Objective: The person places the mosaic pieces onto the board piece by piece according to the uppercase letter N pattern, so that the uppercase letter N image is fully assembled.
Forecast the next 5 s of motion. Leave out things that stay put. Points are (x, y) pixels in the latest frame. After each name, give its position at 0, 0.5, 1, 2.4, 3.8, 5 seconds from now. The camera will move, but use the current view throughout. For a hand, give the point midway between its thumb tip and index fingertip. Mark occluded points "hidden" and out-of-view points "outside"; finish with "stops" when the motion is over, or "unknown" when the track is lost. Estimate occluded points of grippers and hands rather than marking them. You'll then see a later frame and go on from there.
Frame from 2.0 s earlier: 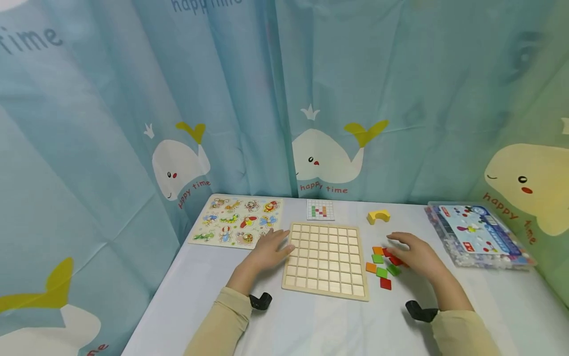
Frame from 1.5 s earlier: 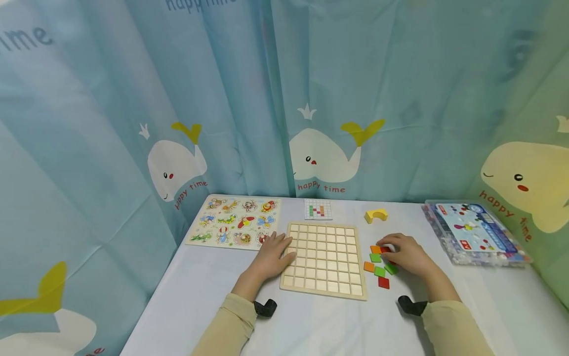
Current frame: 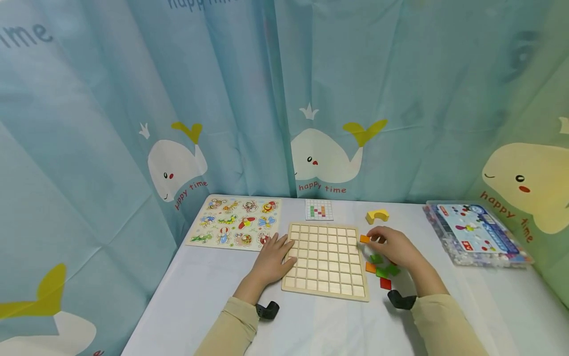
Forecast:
orange square mosaic tile: (365, 239) (343, 240) (333, 245) stops
right hand: (378, 241) (356, 242) (347, 245) (345, 247) (421, 263) (417, 259)

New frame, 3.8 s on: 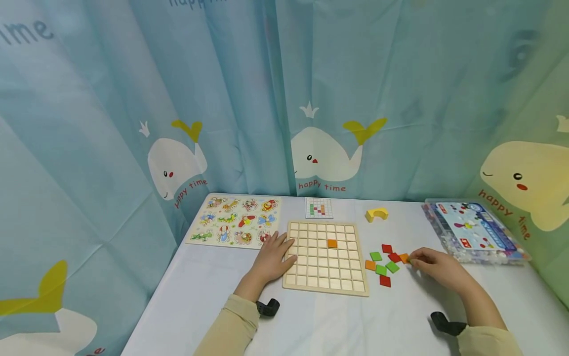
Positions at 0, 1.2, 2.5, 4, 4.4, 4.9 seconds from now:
orange square mosaic tile: (405, 258) (405, 256) (405, 255) (350, 245) (338, 247) (333, 251)
right hand: (420, 260) (416, 257) (416, 256) (362, 247) (350, 248) (344, 251)

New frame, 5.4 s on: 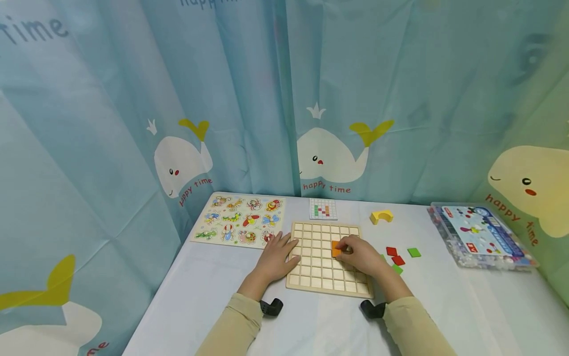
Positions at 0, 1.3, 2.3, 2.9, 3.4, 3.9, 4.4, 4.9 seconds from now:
orange square mosaic tile: (375, 267) (375, 267) (375, 267) (375, 267) (375, 267) (376, 266) (375, 258) (361, 256)
right hand: (347, 253) (352, 250) (388, 261) (384, 267) (385, 268) (384, 267) (385, 260) (371, 256)

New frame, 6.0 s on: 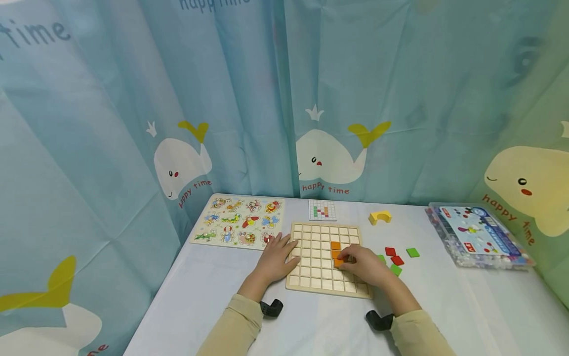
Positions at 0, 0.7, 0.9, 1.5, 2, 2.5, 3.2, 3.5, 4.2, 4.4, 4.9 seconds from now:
right hand: (350, 263) (348, 264) (348, 265) (348, 264) (361, 257) (392, 264) (405, 281) (404, 284) stops

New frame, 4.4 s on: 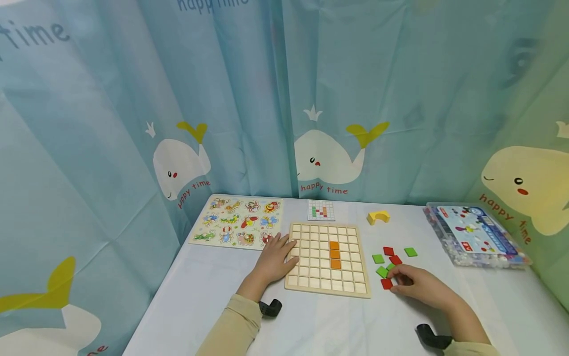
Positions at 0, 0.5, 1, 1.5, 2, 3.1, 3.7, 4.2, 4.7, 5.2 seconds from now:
red square mosaic tile: (387, 284) (387, 283) (385, 275) (362, 266) (342, 266) (337, 274) stops
right hand: (400, 285) (400, 286) (398, 277) (376, 267) (357, 268) (350, 276) (349, 275) (352, 271) (377, 260) (409, 257)

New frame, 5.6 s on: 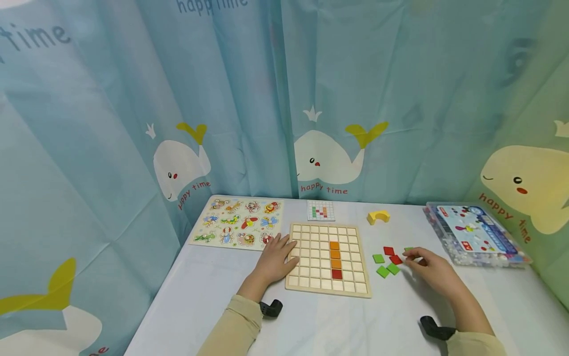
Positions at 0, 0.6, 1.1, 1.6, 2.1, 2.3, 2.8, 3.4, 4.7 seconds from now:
red square mosaic tile: (396, 259) (396, 259) (396, 260) (396, 261) (397, 261) (397, 261) (397, 255) (370, 252) (329, 259)
right hand: (414, 258) (411, 262) (408, 262) (409, 263) (409, 264) (409, 263) (408, 258) (382, 255) (340, 261)

